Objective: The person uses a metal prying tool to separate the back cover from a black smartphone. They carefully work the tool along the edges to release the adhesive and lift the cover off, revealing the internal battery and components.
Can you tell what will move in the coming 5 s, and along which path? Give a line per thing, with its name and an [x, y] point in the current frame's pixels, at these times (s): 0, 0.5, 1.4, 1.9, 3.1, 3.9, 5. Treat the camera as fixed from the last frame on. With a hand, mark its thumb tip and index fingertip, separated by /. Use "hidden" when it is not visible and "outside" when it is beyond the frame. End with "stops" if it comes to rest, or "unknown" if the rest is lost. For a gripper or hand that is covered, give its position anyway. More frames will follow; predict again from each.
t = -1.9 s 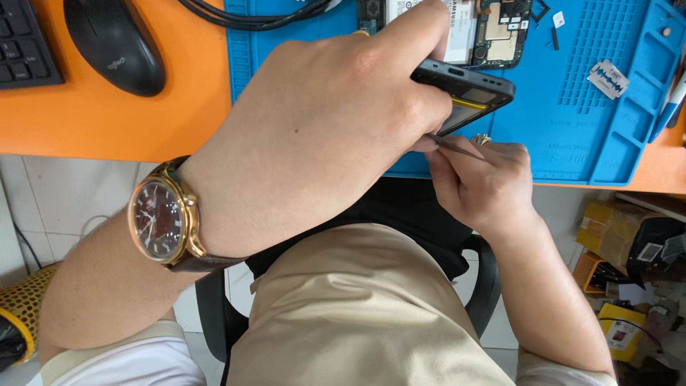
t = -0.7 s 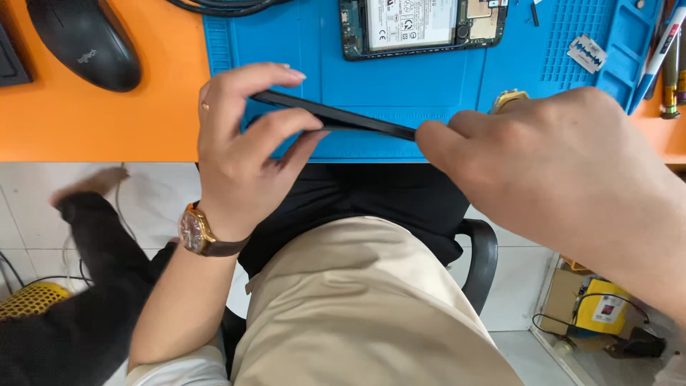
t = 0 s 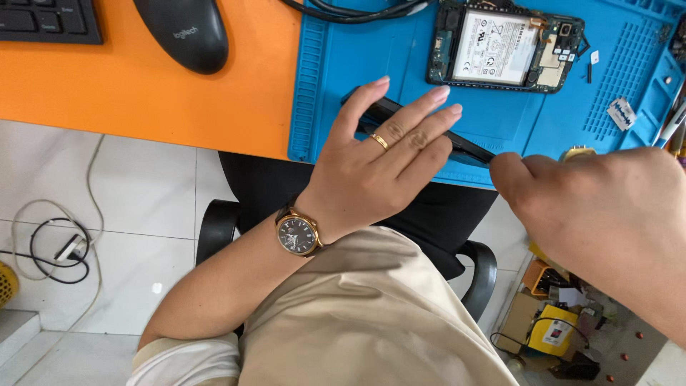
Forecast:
black smartphone: [423, 131] [416, 121] [433, 132] [432, 129] [446, 130] [440, 122] [441, 96]
dark phone back cover: [423, 142] [408, 131] [427, 142] [426, 139] [438, 138] [433, 134] [436, 110]
translucent triangular prying pick: hidden [577, 170] [511, 172] [505, 166] [513, 172] [512, 177] [544, 138]
left hand: [452, 138]/[444, 139] [457, 145]/[440, 146] [465, 141]/[449, 160] [470, 139]/[453, 157] [472, 141]/[468, 151] [491, 133]/[471, 150] [443, 147]/[511, 105]
right hand: [548, 168]/[545, 202] [563, 179]/[562, 170] [502, 175]/[513, 173] [510, 169]/[535, 180] [515, 176]/[518, 170] [516, 173]/[514, 175] [544, 139]/[520, 146]

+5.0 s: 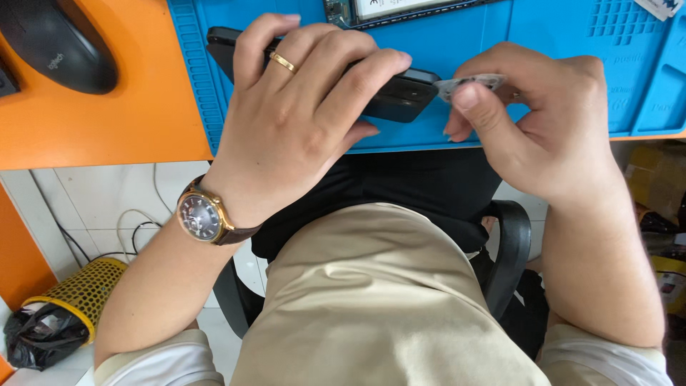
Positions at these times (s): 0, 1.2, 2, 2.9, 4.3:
black smartphone: [327, 66] [326, 47] [326, 54] [329, 62] [335, 69]
dark phone back cover: [327, 84] [324, 66] [323, 69] [327, 77] [342, 85]
translucent triangular prying pick: [469, 86] [457, 80] [449, 95] [427, 99] hidden
left hand: [371, 119]/[394, 59] [371, 103]/[397, 35] [373, 102]/[394, 43] [378, 102]/[399, 57] [406, 102]/[290, 8]
right hand: [458, 89]/[450, 100] [439, 87]/[452, 98] [428, 102]/[432, 96] [414, 113]/[432, 115] unknown

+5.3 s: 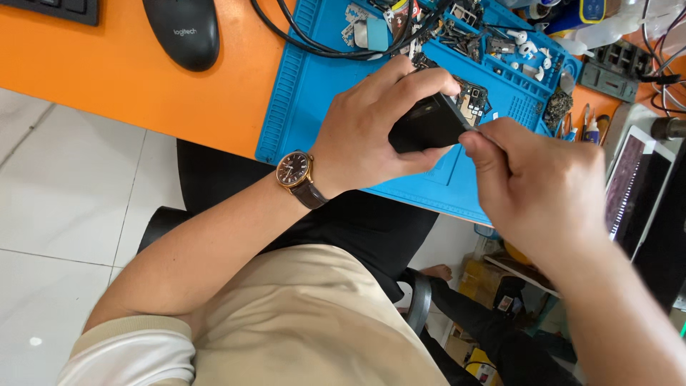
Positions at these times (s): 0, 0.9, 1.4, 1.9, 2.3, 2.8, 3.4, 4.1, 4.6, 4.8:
black smartphone: [423, 118] [429, 119] [421, 128] [420, 139] [418, 140] [414, 149] [396, 162] [410, 156] stops
dark phone back cover: [423, 125] [425, 126] [415, 133] [413, 148] hidden hidden hidden hidden hidden hidden
translucent triangular prying pick: [477, 132] [488, 142] [472, 135] [458, 169] [451, 165] [438, 188] [434, 212] [429, 207] [422, 202] [426, 208]
left hand: [447, 142]/[450, 88] [445, 140]/[449, 88] [438, 145]/[443, 96] [439, 163]/[449, 117] [422, 162]/[437, 155] [407, 154]/[431, 156] [362, 175]/[399, 183] [401, 157]/[419, 171] [400, 157]/[418, 170] [394, 157]/[410, 175]
right hand: [473, 139]/[482, 151] [472, 141]/[477, 157] [460, 141]/[489, 168] [448, 163]/[452, 169] [444, 168]/[446, 168] [430, 183]/[441, 187] [443, 207]/[429, 190] [453, 201]/[431, 190] [446, 197]/[427, 193] [437, 203]/[426, 193]

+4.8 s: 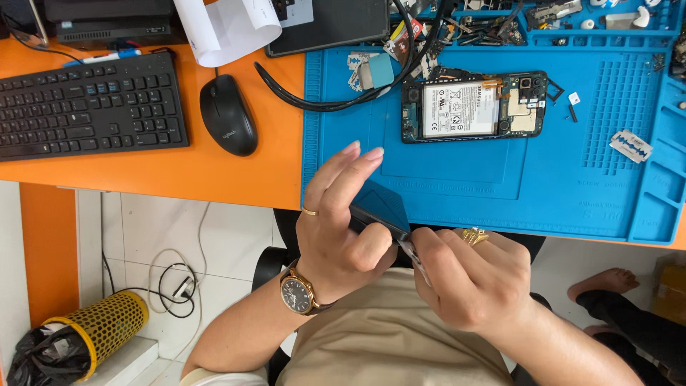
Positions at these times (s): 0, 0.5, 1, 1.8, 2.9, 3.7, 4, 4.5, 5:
black smartphone: [379, 210] [378, 213] [379, 215] [378, 209] [383, 208] [347, 170] [414, 184] [456, 170] [464, 178]
dark phone back cover: hidden hidden hidden hidden hidden [347, 185] [414, 199] [450, 186] [464, 200]
translucent triangular prying pick: [415, 258] [407, 254] [441, 266] [411, 231] [417, 247] [503, 174] [559, 142] stops
left hand: [369, 212]/[380, 231] [363, 213]/[370, 240] [359, 216]/[376, 234] [382, 201]/[384, 229] [360, 209]/[389, 231] [379, 178]/[330, 184] [456, 203]/[419, 192] [453, 207]/[444, 141] [439, 194]/[450, 161]
right hand: [421, 253]/[419, 240] [439, 250]/[427, 250] [443, 255]/[432, 250] [444, 230]/[442, 253] [450, 227]/[426, 230] [492, 187]/[499, 159] [517, 229]/[564, 158] [477, 195]/[517, 187] [470, 198]/[488, 204]

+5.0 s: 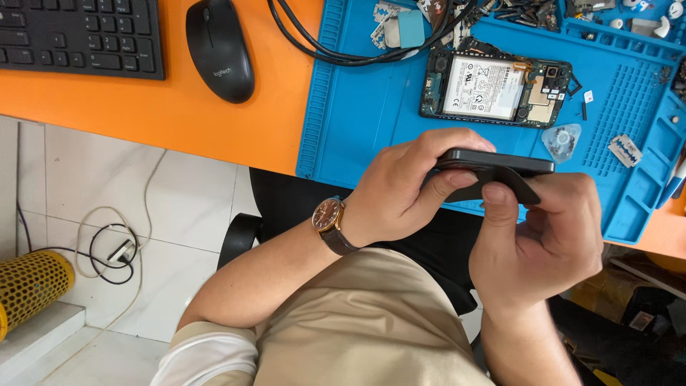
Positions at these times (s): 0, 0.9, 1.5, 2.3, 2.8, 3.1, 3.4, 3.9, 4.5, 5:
black smartphone: [493, 162] [499, 155] [443, 177] [408, 170] [408, 190] [410, 193] [412, 195] [369, 156] [355, 139] [364, 143]
dark phone back cover: [488, 184] [489, 183] [426, 206] [420, 157] [408, 167] [445, 151] [505, 127] [562, 109] [534, 115] [515, 205]
left hand: [464, 175]/[479, 142] [468, 174]/[485, 137] [465, 159]/[482, 150] [464, 212]/[435, 133] [457, 215]/[428, 148] [449, 227]/[434, 164] [450, 228]/[428, 160] [396, 190]/[383, 84] [370, 154]/[380, 78] [375, 161]/[384, 83]
right hand: [498, 184]/[507, 192] [515, 196]/[517, 195] [490, 199]/[490, 161] [469, 195]/[449, 175] [464, 188]/[447, 184] [497, 180]/[481, 185] [523, 166]/[511, 180] [557, 165]/[519, 162] [546, 164]/[505, 176] [568, 194]/[622, 224]

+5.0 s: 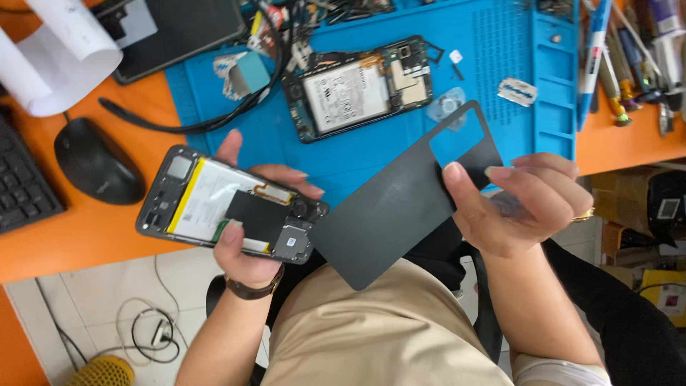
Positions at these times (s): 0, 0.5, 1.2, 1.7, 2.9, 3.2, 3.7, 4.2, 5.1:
black smartphone: [230, 206] [246, 215] [307, 195] [250, 228] [354, 203] [335, 201] [194, 218] [166, 229] [336, 232]
left hand: [238, 223]/[234, 137] [253, 210]/[225, 134] [329, 191]/[297, 138] [285, 237]/[251, 182] [349, 228]/[342, 193] [306, 191]/[336, 178] [152, 206]/[191, 219] [132, 216]/[170, 240] [252, 268]/[265, 292]
right hand: [451, 166]/[501, 182] outside [600, 96]/[608, 82] [497, 168]/[493, 127] [336, 185]/[335, 134] [328, 159]/[325, 130] [261, 169]/[259, 127] [222, 245]/[223, 182] [373, 286]/[378, 229]

